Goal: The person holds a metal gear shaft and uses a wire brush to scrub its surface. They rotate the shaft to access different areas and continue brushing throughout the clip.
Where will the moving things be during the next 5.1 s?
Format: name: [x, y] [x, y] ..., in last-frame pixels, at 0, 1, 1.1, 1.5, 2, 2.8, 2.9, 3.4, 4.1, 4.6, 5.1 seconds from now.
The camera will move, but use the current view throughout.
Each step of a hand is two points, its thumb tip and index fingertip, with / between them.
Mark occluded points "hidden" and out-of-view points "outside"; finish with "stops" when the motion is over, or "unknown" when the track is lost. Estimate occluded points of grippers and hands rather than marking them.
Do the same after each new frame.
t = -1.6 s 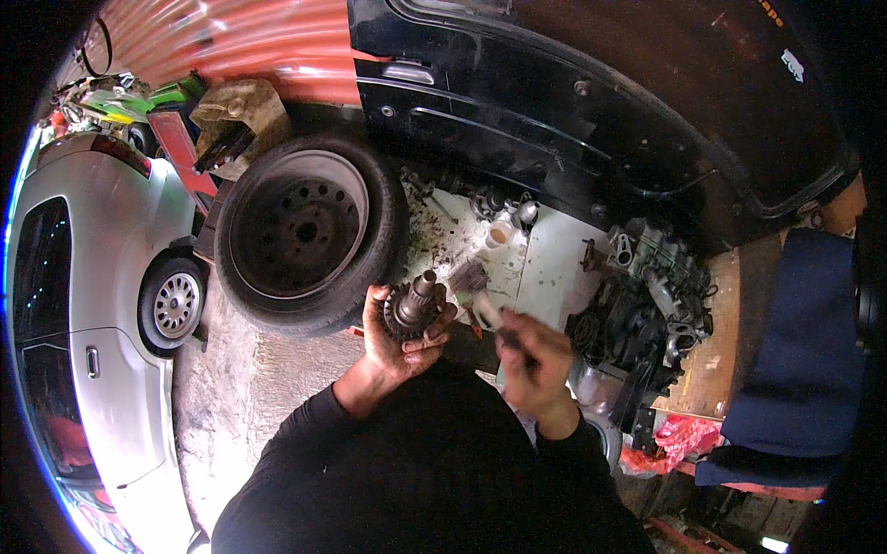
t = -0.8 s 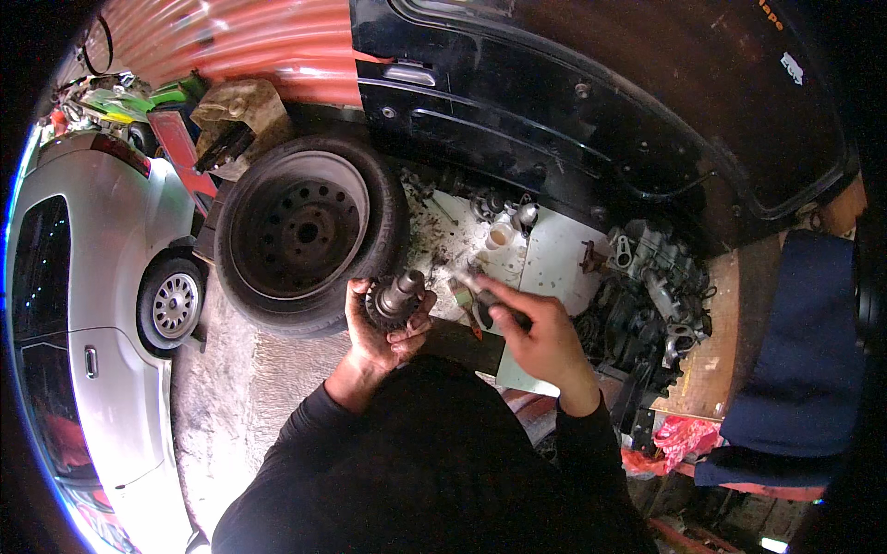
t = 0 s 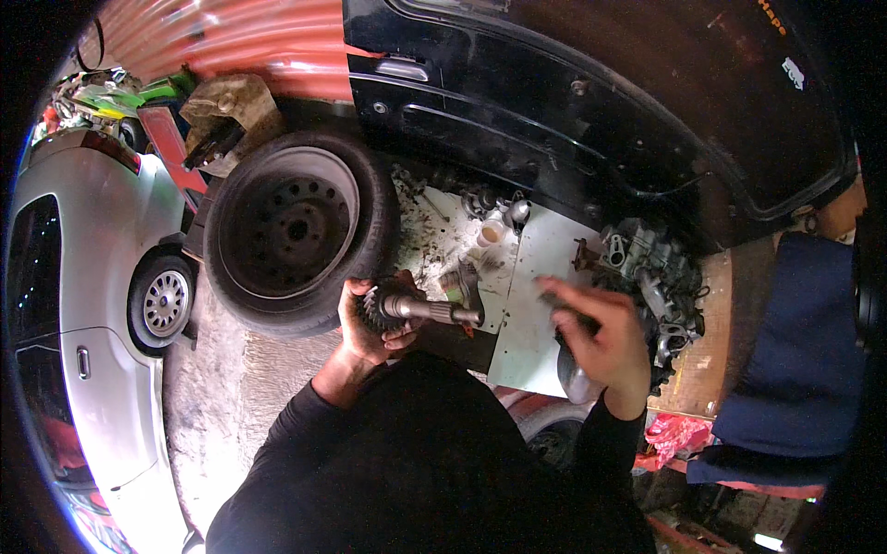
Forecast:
metal gear shaft: [402, 307] [390, 270] [387, 271] [390, 268] [384, 272] [379, 238] [379, 229] [396, 238] [453, 258] [451, 273] [444, 279]
wire brush with dark handle: [550, 298] [512, 289] [560, 249] [492, 296] [540, 240] [488, 267] [552, 223] [503, 271] [537, 290] [513, 296] [577, 240]
left hand: [359, 278]/[407, 283] [329, 277]/[358, 261] [327, 274]/[357, 259] [329, 274]/[359, 259] [324, 274]/[351, 261] [331, 255]/[345, 228] [327, 241]/[359, 223] [344, 229]/[402, 245] [400, 272]/[463, 267] [456, 305]/[459, 280] [451, 321]/[438, 292]
right hand: [563, 323]/[549, 289] [521, 301]/[520, 266] [538, 285]/[542, 253] [513, 309]/[508, 275] [517, 278]/[519, 242] [488, 282]/[493, 244] [526, 260]/[539, 225] [496, 292]/[511, 266] [527, 307]/[543, 285] [516, 318]/[517, 280] [560, 277]/[560, 234]

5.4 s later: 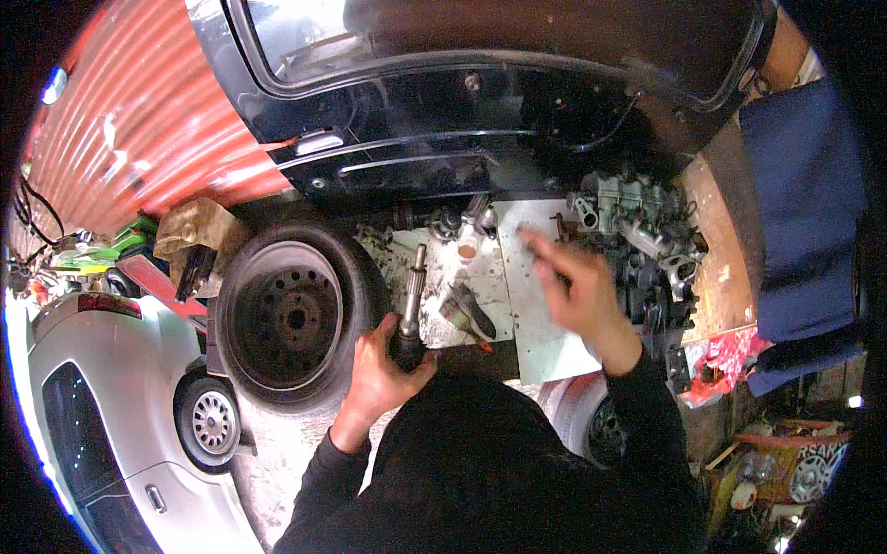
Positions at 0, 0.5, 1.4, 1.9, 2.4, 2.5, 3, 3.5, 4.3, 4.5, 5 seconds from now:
metal gear shaft: [410, 320] [401, 317] [405, 303] [406, 310] [389, 296] [388, 295] [382, 293] [382, 294] [382, 314] [390, 326] [385, 311]
wire brush with dark handle: [531, 247] [528, 231] [468, 310] [508, 272] [500, 272] [498, 274] [457, 307] [447, 324] [500, 242] [469, 306] [466, 337]
left hand: [431, 354]/[409, 334] [422, 345]/[398, 327] [421, 334]/[398, 314] [422, 340]/[391, 303] [401, 326]/[362, 283] [401, 325]/[361, 282] [393, 326]/[356, 281] [389, 324]/[355, 281] [386, 340]/[372, 306] [359, 326]/[397, 293] [361, 307]/[392, 294]
right hand: [522, 281]/[502, 244] [524, 274]/[502, 236] [500, 301]/[483, 268] [507, 303]/[487, 274] [514, 298]/[496, 250] [508, 310]/[489, 263] [486, 325]/[462, 275] [477, 338]/[447, 292] [503, 277]/[493, 233] [479, 333]/[467, 297] [469, 364]/[453, 332]

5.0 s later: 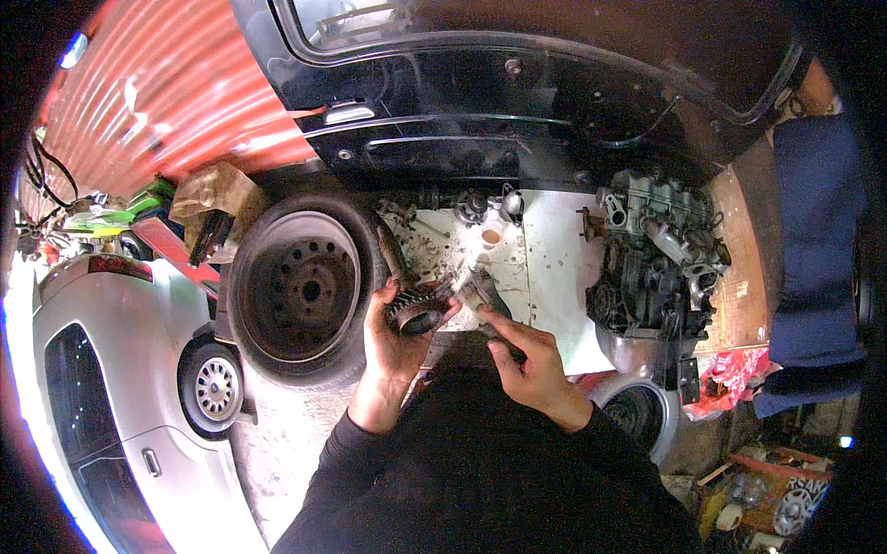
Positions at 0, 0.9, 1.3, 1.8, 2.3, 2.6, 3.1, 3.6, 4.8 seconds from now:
metal gear shaft: [406, 289] [399, 296] [404, 298] [393, 301] [369, 301] [367, 285] [398, 304] [454, 339] [387, 301]
wire brush with dark handle: [488, 324] [457, 324] [471, 320] [488, 292] [467, 322] [470, 302] [484, 340] [517, 374] [455, 341]
left hand: [382, 284]/[415, 273] [365, 285]/[390, 264] [372, 283]/[401, 266] [360, 298]/[395, 274] [340, 305]/[372, 283] [335, 292]/[363, 266] [361, 306]/[393, 271] [400, 336]/[454, 321] [315, 273]/[395, 280]
right hand: [488, 352]/[475, 318] [471, 352]/[453, 318] [485, 339]/[469, 301] [494, 332]/[471, 293] [483, 343]/[460, 304] [484, 331]/[462, 293] [507, 352]/[486, 319] [535, 375]/[512, 355] [465, 355]/[447, 316]

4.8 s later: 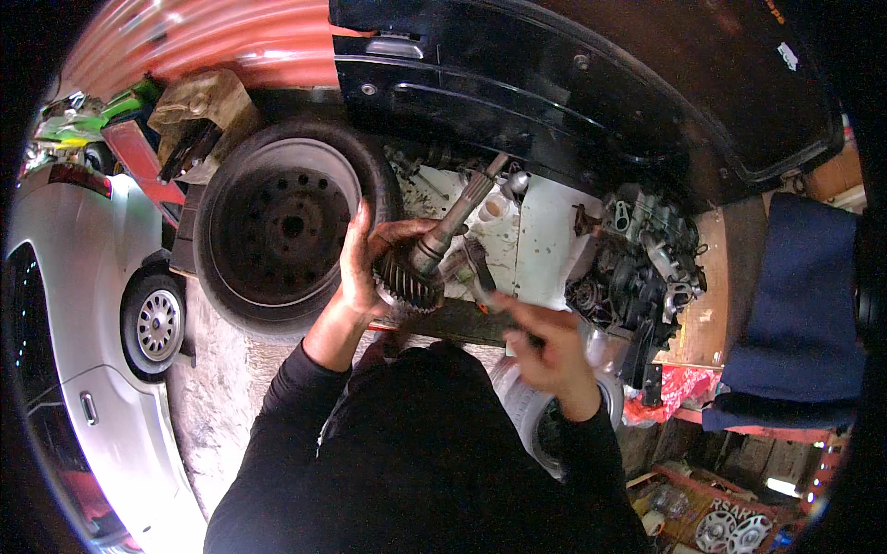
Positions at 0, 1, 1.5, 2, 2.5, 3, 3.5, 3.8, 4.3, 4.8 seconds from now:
metal gear shaft: [427, 252] [511, 276] [457, 245] [462, 244] [459, 233] [444, 236] [439, 250] [435, 251] [416, 243] [452, 243]
wire brush with dark handle: [499, 307] [571, 238] [529, 280] [544, 262] [542, 261] [511, 305] [484, 318] [471, 317] [463, 320] [486, 289]
left hand: [346, 204]/[437, 230] [473, 285]/[504, 289] [436, 283]/[429, 248] [443, 287]/[434, 245] [430, 277]/[457, 247] [388, 269]/[454, 250] [375, 258]/[416, 228] [369, 271]/[399, 223] [354, 267]/[375, 224] [396, 269]/[401, 235]
right hand: [505, 323]/[496, 280] [559, 256]/[531, 230] [533, 304]/[521, 275] [538, 287]/[529, 256] [537, 287]/[534, 254] [524, 323]/[511, 294] [494, 335]/[480, 302] [484, 335]/[470, 300] [473, 329]/[457, 296] [500, 306]/[487, 272]

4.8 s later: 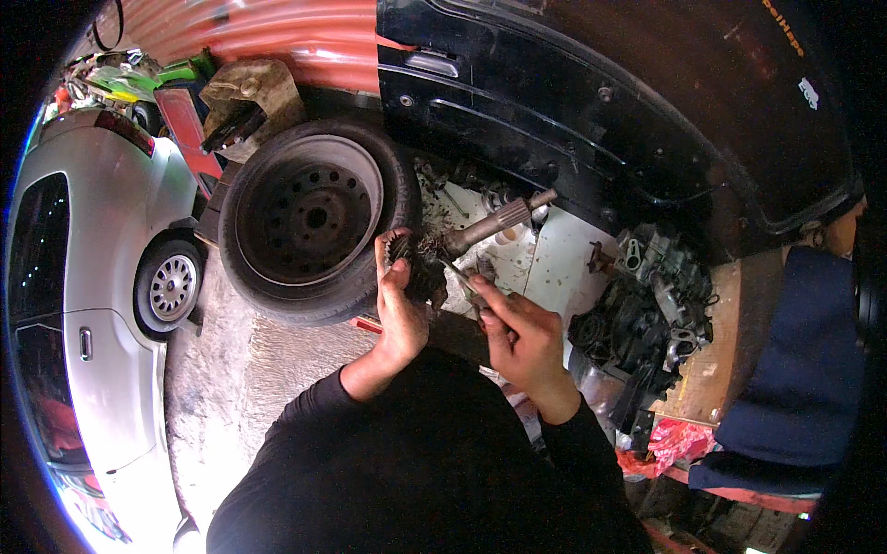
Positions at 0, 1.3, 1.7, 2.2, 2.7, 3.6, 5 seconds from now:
metal gear shaft: [449, 245] [418, 242] [404, 209] [399, 198] [406, 202] [391, 207] [380, 196]
wire brush with dark handle: [473, 292] [466, 306] [465, 277] [498, 235] [485, 273] [479, 268] [460, 243]
left hand: [391, 260]/[404, 232] [393, 289]/[342, 204] [321, 236]/[343, 178] [336, 208]/[413, 214] [329, 219]/[391, 196] [363, 253]/[324, 186] [333, 201]/[404, 185]
right hand: [486, 313]/[475, 275] [473, 336]/[468, 297] [468, 308]/[460, 269] [504, 250]/[490, 218] [497, 289]/[480, 260] [478, 289]/[475, 254] [469, 273]/[460, 225]

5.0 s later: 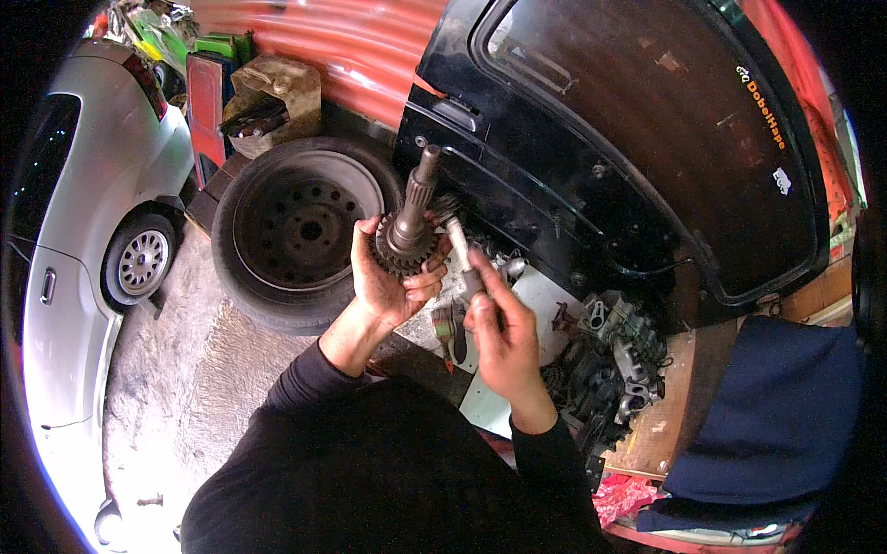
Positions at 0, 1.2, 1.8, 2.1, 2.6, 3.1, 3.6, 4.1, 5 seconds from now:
metal gear shaft: [410, 222] [409, 226] [407, 235] [414, 246] [427, 257] [410, 262] [385, 273] [413, 218] [464, 252]
wire brush with dark handle: [471, 276] [460, 295] [463, 325] [477, 319] [474, 309] [477, 315] [453, 322] [476, 317] [496, 350]
left hand: [367, 215]/[434, 217] [348, 232]/[402, 213] [345, 233]/[403, 222] [357, 245]/[421, 243] [377, 244]/[445, 270] [370, 248]/[436, 259] [370, 235]/[433, 267] [360, 197]/[438, 203] [440, 210]/[389, 211]
right hand: [476, 302]/[473, 261] [460, 320]/[462, 276] [470, 343]/[461, 304] [482, 341]/[479, 306] [476, 326]/[472, 288] [487, 337]/[481, 299] [461, 350]/[456, 310] [477, 345]/[480, 299] [483, 362]/[500, 331]

